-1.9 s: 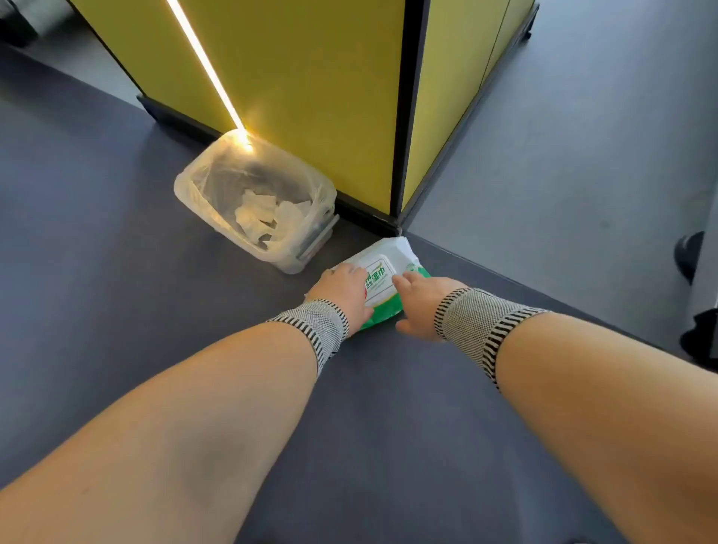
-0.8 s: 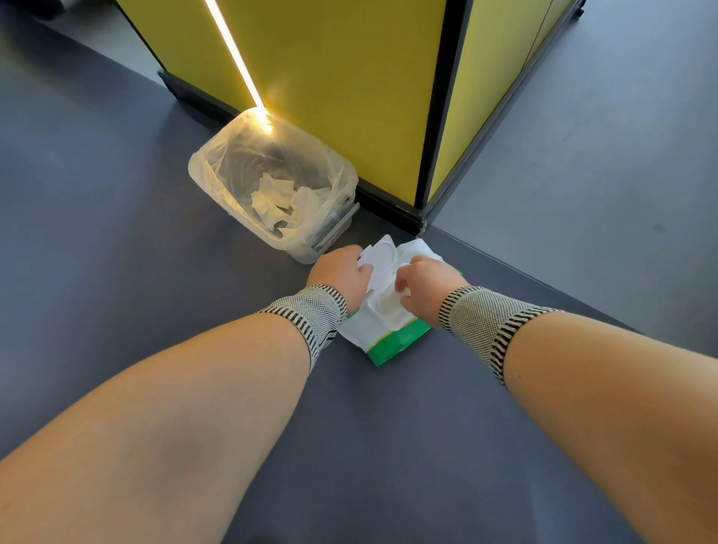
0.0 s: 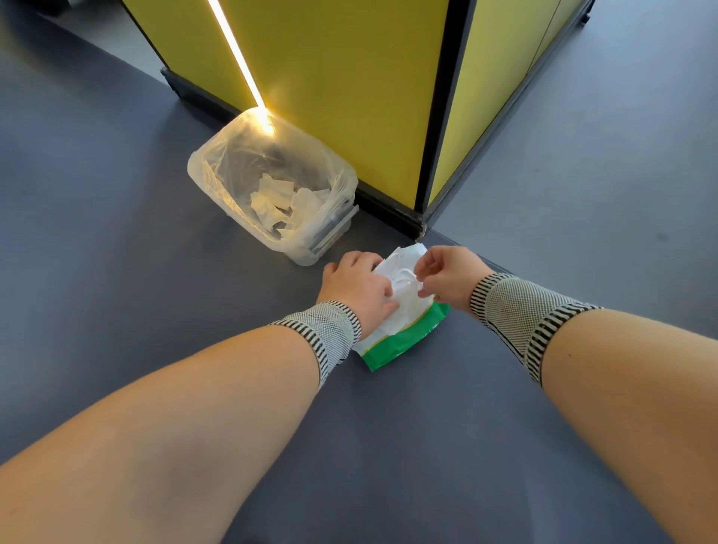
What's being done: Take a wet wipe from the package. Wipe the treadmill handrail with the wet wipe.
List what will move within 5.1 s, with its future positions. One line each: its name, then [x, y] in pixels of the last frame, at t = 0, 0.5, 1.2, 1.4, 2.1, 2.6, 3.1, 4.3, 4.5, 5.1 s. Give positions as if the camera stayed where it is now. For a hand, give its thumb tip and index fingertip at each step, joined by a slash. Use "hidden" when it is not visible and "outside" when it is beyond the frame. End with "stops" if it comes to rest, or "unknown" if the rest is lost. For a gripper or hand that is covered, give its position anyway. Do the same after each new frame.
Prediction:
green and white wet wipe package: [401, 308] [409, 307] [414, 301] [415, 294] [442, 234] hidden hidden hidden hidden hidden
white wet wipe: [412, 282] [414, 295] [467, 255] [490, 254] [521, 249] hidden hidden hidden hidden hidden
left hand: [400, 298]/[391, 290] [408, 300]/[405, 288] [394, 305]/[396, 295] [416, 324]/[431, 289] [509, 271]/[498, 278] unknown
right hand: [421, 285]/[416, 275] [415, 289]/[414, 292] [510, 205]/[514, 201] [530, 209]/[529, 202] [561, 194]/[562, 187] unknown

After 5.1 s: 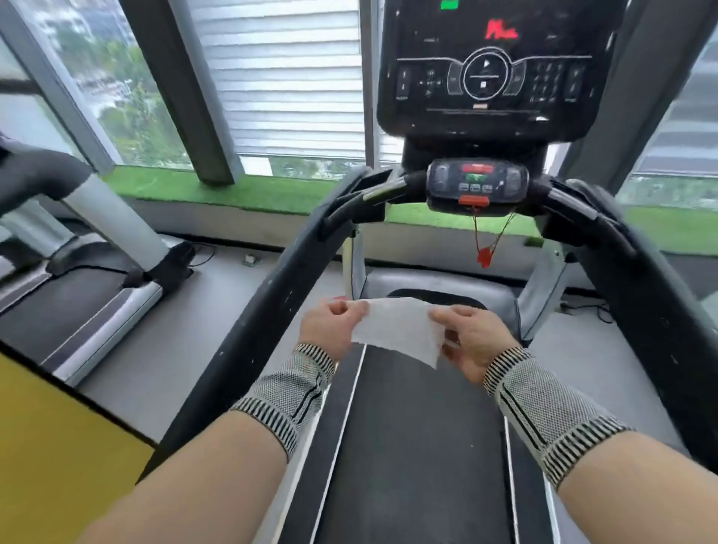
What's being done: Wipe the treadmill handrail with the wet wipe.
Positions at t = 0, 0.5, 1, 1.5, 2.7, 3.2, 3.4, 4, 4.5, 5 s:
white wet wipe: [397, 326] [394, 214] [362, 113] [339, 57] [300, 149] [298, 148] [303, 149] [320, 169] [334, 179] [335, 180]
left hand: [367, 301]/[363, 313] [359, 200]/[361, 210] [328, 116]/[329, 123] [306, 86]/[314, 69] [292, 143]/[296, 143] [288, 141]/[293, 142] [295, 154]/[294, 150] [318, 164]/[318, 164] [335, 181]/[332, 184] [338, 183]/[335, 184]
right hand: [426, 313]/[426, 315] [415, 190]/[416, 192] [385, 91]/[381, 94] [370, 58]/[369, 48] [296, 139]/[295, 132] [298, 146]/[297, 149] [304, 147]/[300, 142] [326, 171]/[323, 169] [340, 174]/[335, 179] [342, 175]/[334, 180]

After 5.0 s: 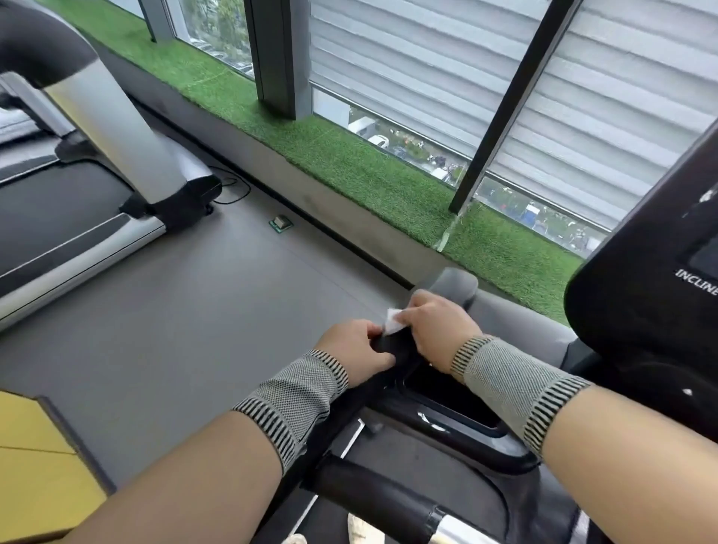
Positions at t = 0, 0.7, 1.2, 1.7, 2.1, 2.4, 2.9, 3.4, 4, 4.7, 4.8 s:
white wet wipe: [394, 322] [445, 283] [456, 277] [386, 328] [391, 323] [439, 315] [417, 362] [423, 354] [458, 331] [482, 310] [485, 318]
left hand: [394, 356]/[389, 337] [402, 326]/[400, 307] [404, 326]/[405, 306] [370, 336]/[381, 335] [345, 354]/[363, 349] [376, 349]/[379, 334] [365, 354]/[374, 337] [370, 357]/[390, 338] [431, 333]/[445, 314] [443, 337]/[458, 321] [441, 336]/[455, 321]
right hand: [412, 323]/[393, 317] [463, 292]/[452, 284] [473, 283]/[466, 278] [405, 328]/[386, 322] [413, 325]/[399, 321] [456, 321]/[446, 310] [429, 355]/[413, 346] [441, 354]/[427, 344] [480, 323]/[469, 314] [497, 315]/[488, 311] [522, 313]/[515, 302]

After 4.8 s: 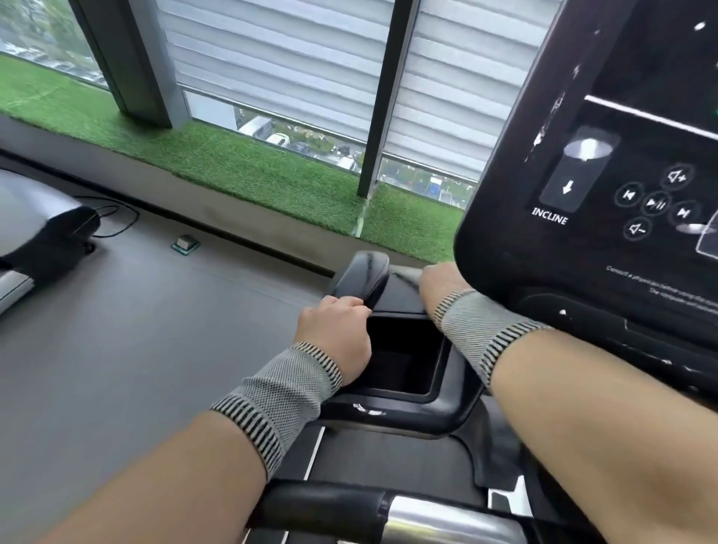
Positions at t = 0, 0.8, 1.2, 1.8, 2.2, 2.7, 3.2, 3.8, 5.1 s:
white wet wipe: [399, 294] [443, 367] [505, 378] [437, 400] [374, 422] [362, 418] [317, 416] [307, 424] [299, 331]
left hand: [360, 324]/[371, 305] [363, 370]/[383, 346] [415, 393]/[432, 368] [345, 386]/[360, 358] [298, 432]/[316, 396] [285, 443]/[297, 402] [279, 437]/[297, 398] [279, 436]/[297, 400] [261, 436]/[244, 413]
right hand: [429, 281]/[423, 272] [470, 375]/[452, 370] [530, 390]/[498, 381] [451, 394]/[427, 395] [373, 416]/[360, 408] [364, 415]/[355, 411] [319, 410]/[324, 408] [301, 416]/[294, 416] [300, 319]/[290, 315]

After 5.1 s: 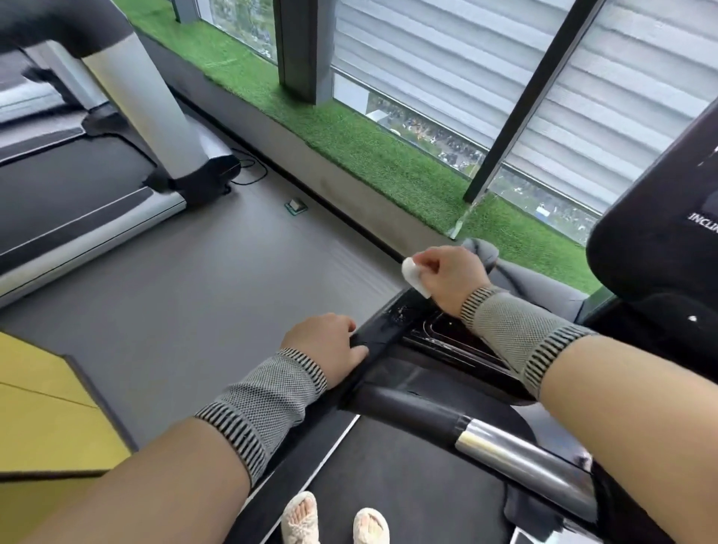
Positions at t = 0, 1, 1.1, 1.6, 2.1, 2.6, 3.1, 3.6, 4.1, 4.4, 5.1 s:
white wet wipe: [415, 276] [440, 337] [430, 333] [448, 283] [387, 312] [359, 331] [330, 357] [326, 365] [353, 336] [330, 365] [342, 348]
left hand: [367, 343]/[353, 325] [367, 343]/[356, 336] [367, 343]/[356, 335] [366, 344]/[356, 336] [366, 342]/[355, 334] [349, 369]/[328, 359] [333, 397]/[316, 380] [332, 398]/[314, 383] [333, 398]/[314, 380] [313, 422]/[296, 403] [301, 436]/[290, 402]
right hand: [420, 265]/[410, 261] [445, 333]/[442, 330] [435, 328]/[431, 324] [444, 280]/[441, 270] [398, 302]/[385, 301] [372, 333]/[365, 325] [345, 348]/[328, 344] [340, 350]/[329, 347] [368, 332]/[356, 325] [346, 371]/[336, 359] [361, 344]/[351, 333]

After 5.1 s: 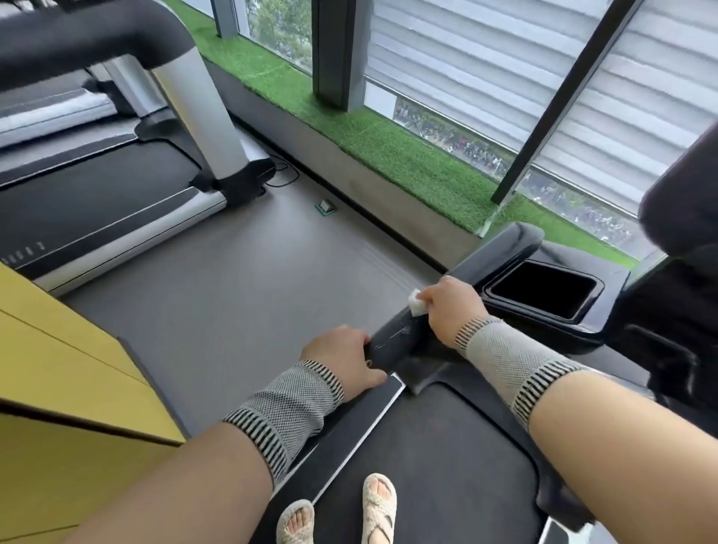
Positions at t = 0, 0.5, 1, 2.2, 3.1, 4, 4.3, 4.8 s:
white wet wipe: [416, 303] [413, 309] [422, 308] [401, 320] [426, 296] [417, 291] [375, 338] [373, 338]
left hand: [388, 370]/[372, 347] [385, 371]/[370, 350] [386, 371]/[370, 349] [396, 321]/[397, 322] [380, 373]/[366, 353] [372, 384]/[360, 361] [368, 386]/[358, 361] [367, 389]/[357, 361]
right hand: [435, 298]/[423, 292] [427, 313]/[414, 303] [434, 310]/[429, 308] [409, 322]/[411, 324] [429, 289]/[429, 288] [428, 292]/[422, 287] [383, 332]/[375, 332] [389, 325]/[380, 323]

